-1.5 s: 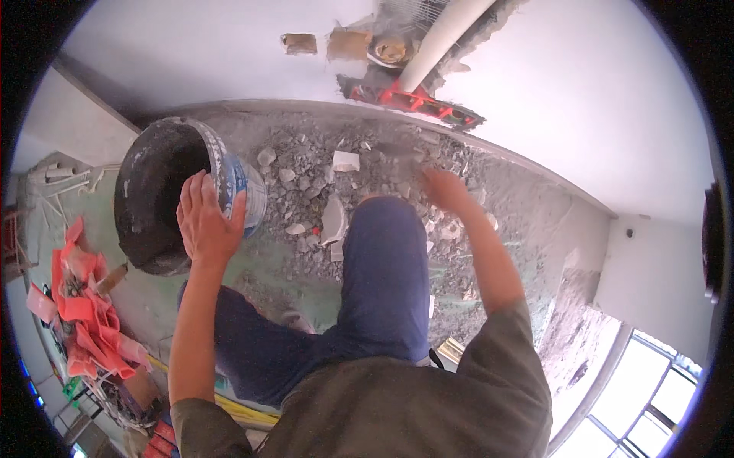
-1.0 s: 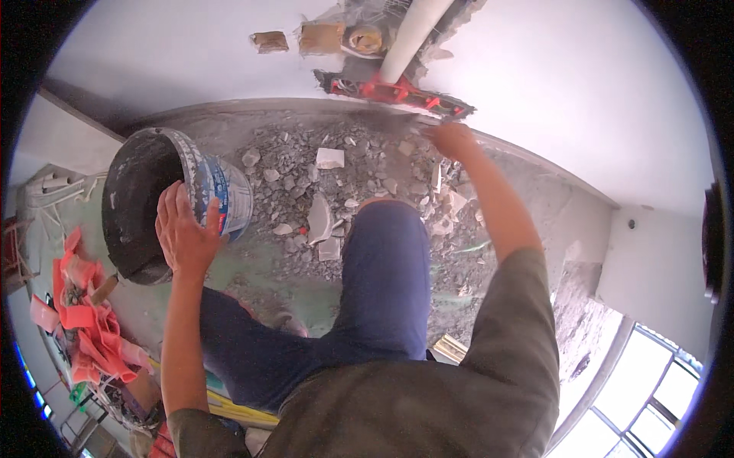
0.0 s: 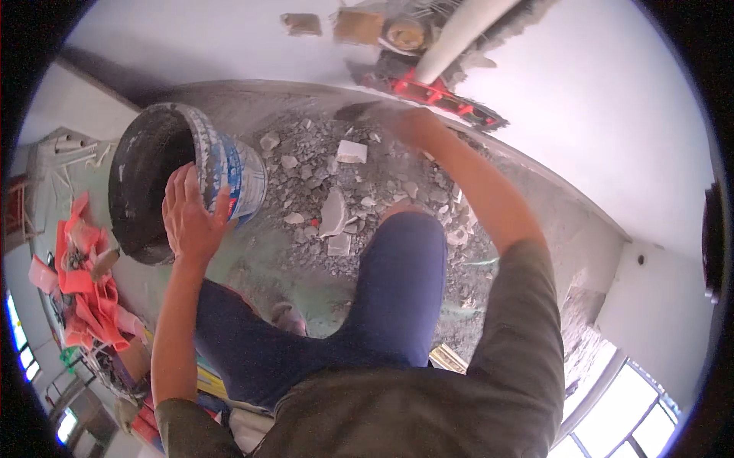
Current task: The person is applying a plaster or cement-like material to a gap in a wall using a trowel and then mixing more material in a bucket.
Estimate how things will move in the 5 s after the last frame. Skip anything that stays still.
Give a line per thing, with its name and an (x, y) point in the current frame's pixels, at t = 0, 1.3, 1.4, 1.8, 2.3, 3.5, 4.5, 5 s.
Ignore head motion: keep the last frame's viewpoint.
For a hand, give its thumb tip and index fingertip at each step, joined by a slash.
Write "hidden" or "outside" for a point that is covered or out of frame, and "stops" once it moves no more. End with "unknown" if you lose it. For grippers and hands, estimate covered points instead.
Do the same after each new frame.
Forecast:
metal trowel: (358, 112) (463, 231) (482, 208) (409, 122) (465, 183) (453, 196) (446, 137) (488, 173)
right hand: (399, 129)/(398, 125) (488, 243)/(490, 241) (490, 220)/(490, 214) (451, 144)/(448, 140) (481, 205)/(481, 204) (475, 223)/(473, 220) (443, 168)/(445, 165) (487, 200)/(485, 195)

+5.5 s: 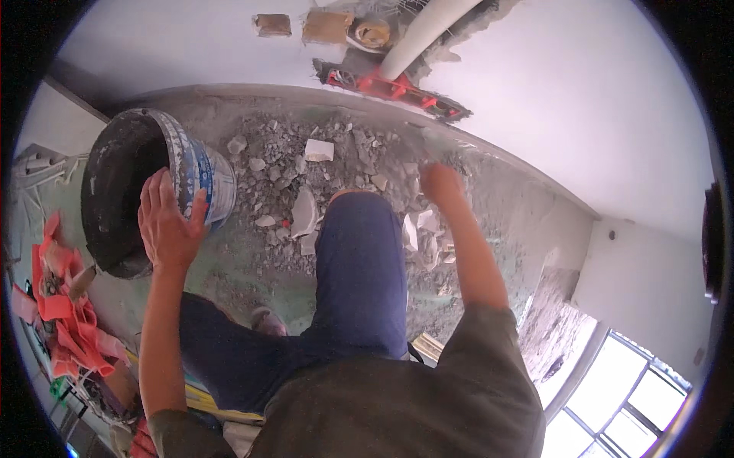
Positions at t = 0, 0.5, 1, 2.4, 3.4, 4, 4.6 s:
metal trowel: (422, 151) (431, 159) (440, 155) (346, 115) (367, 138) (419, 224) (360, 115)
right hand: (423, 177)/(424, 175) (447, 174)/(447, 172) (453, 172)/(454, 174) (361, 133)/(373, 134) (408, 157)/(399, 151) (442, 250)/(432, 237) (391, 140)/(386, 136)

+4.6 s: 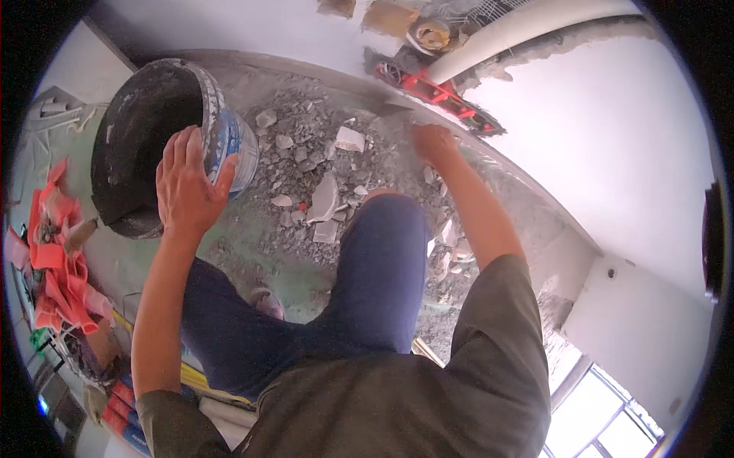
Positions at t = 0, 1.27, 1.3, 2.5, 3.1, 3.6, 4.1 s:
metal trowel: (392, 111) (442, 218) (446, 223) (460, 225) (458, 151) (466, 243) (487, 181)
right hand: (419, 141)/(414, 136) (464, 233)/(463, 231) (466, 242)/(465, 240) (469, 243)/(469, 243) (476, 184)/(472, 177) (479, 259)/(477, 255) (487, 202)/(485, 201)

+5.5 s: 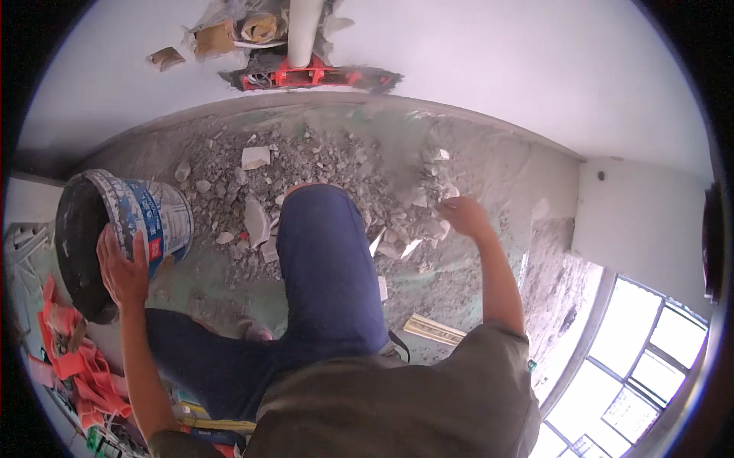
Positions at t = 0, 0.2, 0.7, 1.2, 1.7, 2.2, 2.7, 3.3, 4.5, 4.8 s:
metal trowel: (423, 197) (478, 149) (439, 167) (452, 129) (432, 201) (437, 160) (413, 224) (219, 140) (196, 146) (209, 204)
left hand: (133, 235)/(109, 222) (130, 234)/(107, 221) (128, 238)/(105, 224) (130, 237)/(108, 221) (131, 235)/(108, 221) (136, 231)/(113, 219) (144, 232)/(116, 219) (149, 238)/(118, 216) (146, 235)/(124, 210) (142, 236)/(121, 214)
right hand: (444, 209)/(443, 202) (478, 168)/(480, 170) (451, 188)/(448, 180) (453, 144)/(455, 147) (445, 223)/(435, 211) (446, 184)/(446, 181) (427, 235)/(433, 233) (236, 147)/(239, 144) (211, 159)/(213, 155) (236, 214)/(239, 211)

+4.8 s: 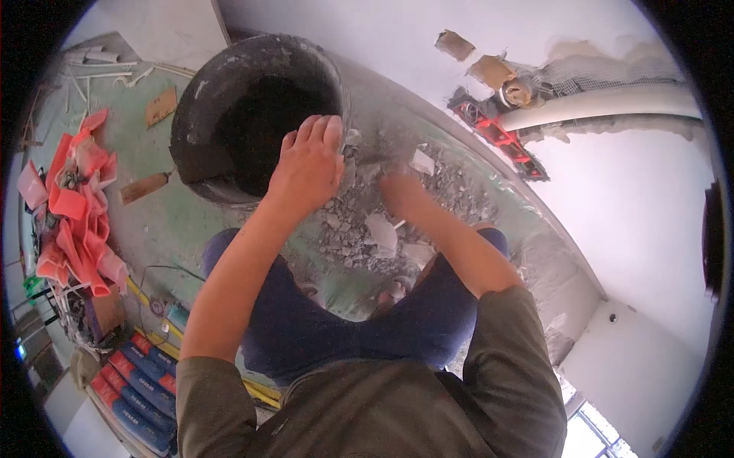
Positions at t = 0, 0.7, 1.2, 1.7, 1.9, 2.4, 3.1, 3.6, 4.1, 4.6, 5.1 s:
metal trowel: (369, 171) (356, 117) (373, 109) (349, 111) (388, 150) (367, 94) (365, 94) (368, 118) (366, 95) (368, 114) (408, 160)
right hand: (390, 196)/(391, 195) (371, 144)/(371, 143) (393, 131)/(392, 130) (370, 133)/(369, 133) (408, 173)/(407, 172) (384, 118)/(385, 118) (381, 107)/(383, 106) (386, 131)/(389, 129) (383, 102)/(384, 102) (389, 135)/(390, 132) (430, 176)/(424, 171)

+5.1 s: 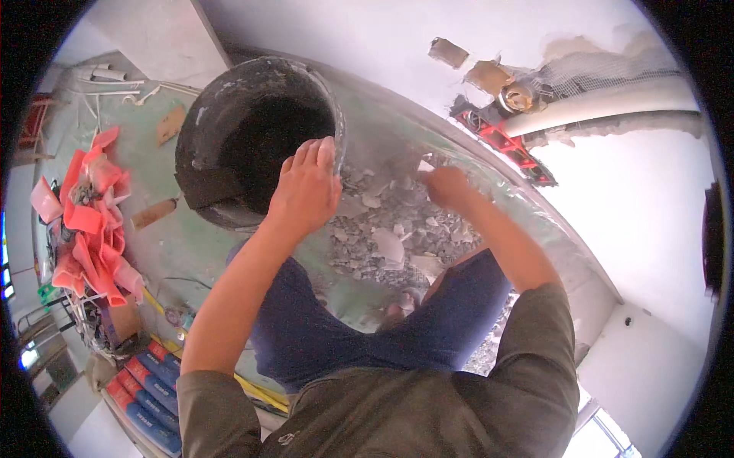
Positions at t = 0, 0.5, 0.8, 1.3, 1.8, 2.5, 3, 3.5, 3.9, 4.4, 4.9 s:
metal trowel: (411, 171) (399, 133) (403, 172) (414, 197) (401, 191) (406, 173) (406, 212) (408, 197) (426, 179) (401, 216) (400, 207)
right hand: (433, 187)/(427, 181) (417, 154)/(415, 147) (415, 204)/(417, 200) (425, 219)/(421, 209) (402, 218)/(404, 213) (414, 208)/(416, 204) (414, 231)/(415, 222) (414, 222)/(418, 219) (421, 204)/(426, 199) (409, 235)/(411, 228) (414, 232)/(418, 227)

